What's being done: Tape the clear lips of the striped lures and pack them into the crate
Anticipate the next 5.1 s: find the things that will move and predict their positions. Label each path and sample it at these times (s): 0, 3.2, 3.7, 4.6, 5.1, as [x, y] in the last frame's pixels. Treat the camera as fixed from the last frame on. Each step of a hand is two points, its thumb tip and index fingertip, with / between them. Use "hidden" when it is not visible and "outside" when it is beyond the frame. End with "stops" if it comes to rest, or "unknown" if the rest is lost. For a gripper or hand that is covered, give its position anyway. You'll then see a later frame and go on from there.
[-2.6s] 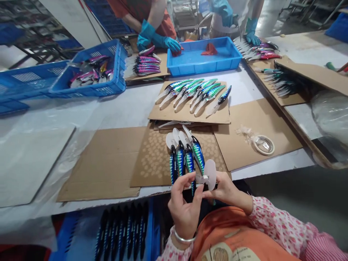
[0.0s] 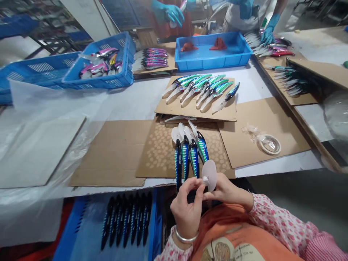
blue striped lure with clear lip: [207, 190] hidden hidden [101, 216] [101, 216]
blue striped lure with clear lip: [178, 158] [194, 171] [212, 169] [209, 180] [209, 181]
small piece of clear tape: hidden [248, 127] [219, 166] [213, 162] [209, 165]
left hand: [201, 186]/[197, 178] [201, 175]/[197, 170] [222, 172]/[215, 164] [221, 179]/[209, 170] [217, 179]/[204, 172]
right hand: [202, 202]/[200, 190] [251, 130]/[252, 132] [226, 171]/[221, 174] [217, 167]/[212, 160] [214, 170]/[209, 163]

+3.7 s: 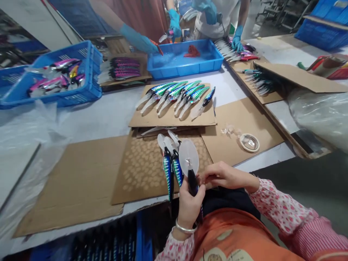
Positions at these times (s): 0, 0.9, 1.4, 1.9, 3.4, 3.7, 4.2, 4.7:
blue striped lure with clear lip: [192, 183] [190, 196] [192, 196] [191, 196] [189, 212] [188, 212] [187, 212] [185, 211]
small piece of clear tape: [200, 178] [190, 177] [187, 181] [191, 181] [190, 198] [189, 200] [188, 197] [185, 197]
left hand: [205, 182]/[198, 175] [204, 191]/[193, 182] [201, 191]/[188, 185] [197, 205]/[193, 196] [189, 201]/[185, 191] [188, 203]/[183, 192] [184, 199]/[181, 192] [181, 202]/[178, 195]
right hand: [206, 182]/[203, 186] [195, 181]/[188, 175] [193, 185]/[186, 179] [193, 207]/[192, 196] [190, 221]/[192, 209] [189, 224]/[192, 209] [188, 220]/[192, 209] [186, 218]/[189, 210]

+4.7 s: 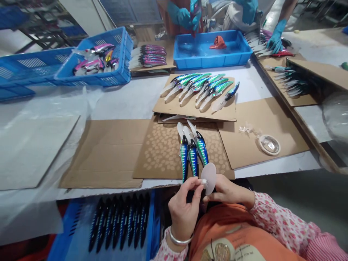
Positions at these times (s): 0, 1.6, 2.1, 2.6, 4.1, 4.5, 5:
blue striped lure with clear lip: [205, 194] outside [65, 237] hidden hidden hidden hidden
blue striped lure with clear lip: [184, 154] [184, 154] [184, 154] [184, 154] hidden [203, 174] [202, 178]
small piece of clear tape: hidden hidden hidden hidden [243, 129] [229, 155] [211, 173]
left hand: [200, 186]/[198, 179] outside [77, 222]/[72, 223] [92, 198]/[84, 199] unknown

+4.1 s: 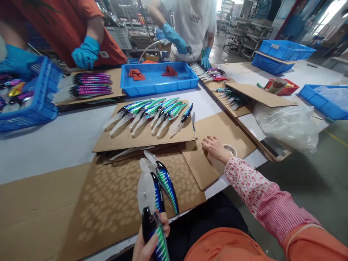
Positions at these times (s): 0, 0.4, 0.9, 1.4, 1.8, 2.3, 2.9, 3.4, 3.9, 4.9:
blue striped lure with clear lip: hidden [166, 217] [166, 223] [175, 227] [178, 227] [177, 226] [180, 231] [178, 243] [180, 234] [175, 243]
small piece of clear tape: [204, 147] [191, 182] [173, 214] [166, 213] [167, 219] [166, 216] [179, 216] [172, 233] [170, 224] [166, 233]
right hand: [206, 145]/[203, 145] [190, 176]/[191, 179] [184, 215]/[176, 209] [173, 212]/[168, 203] [170, 219]/[165, 215] [171, 223]/[162, 214] [177, 258]/[170, 241] outside/[171, 250] outside/[170, 238] outside/[167, 245]

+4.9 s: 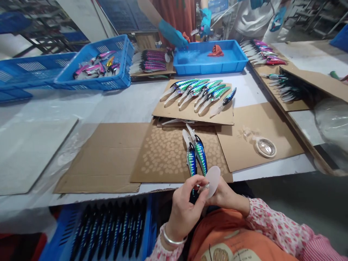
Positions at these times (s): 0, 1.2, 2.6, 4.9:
blue striped lure with clear lip: [207, 197] [208, 203] [203, 204] hidden
small piece of clear tape: [207, 186] [208, 192] [202, 191] hidden
left hand: [204, 189]/[205, 181] [204, 191]/[200, 181] [198, 194]/[197, 185] unknown
right hand: [197, 206]/[200, 196] [202, 220]/[202, 202] [199, 219]/[197, 202] [200, 218]/[196, 211]

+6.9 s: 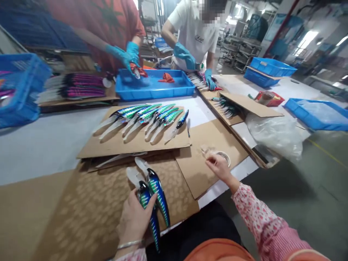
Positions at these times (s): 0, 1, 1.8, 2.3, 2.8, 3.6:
blue striped lure with clear lip: [146, 201] [154, 238] [164, 242] [164, 241] [164, 241] [161, 245]
small piece of clear tape: [206, 154] [177, 206] [167, 210] [155, 224] [156, 224] [154, 231]
left hand: [154, 192]/[139, 190] [169, 230]/[162, 223] [177, 232]/[170, 233] [175, 232]/[162, 230] [172, 233]/[158, 231] [168, 238]/[156, 235]
right hand: [205, 162]/[205, 163] [179, 223]/[174, 208] [170, 209]/[167, 205] [161, 224]/[155, 221] [163, 225]/[154, 223] [159, 236]/[152, 224]

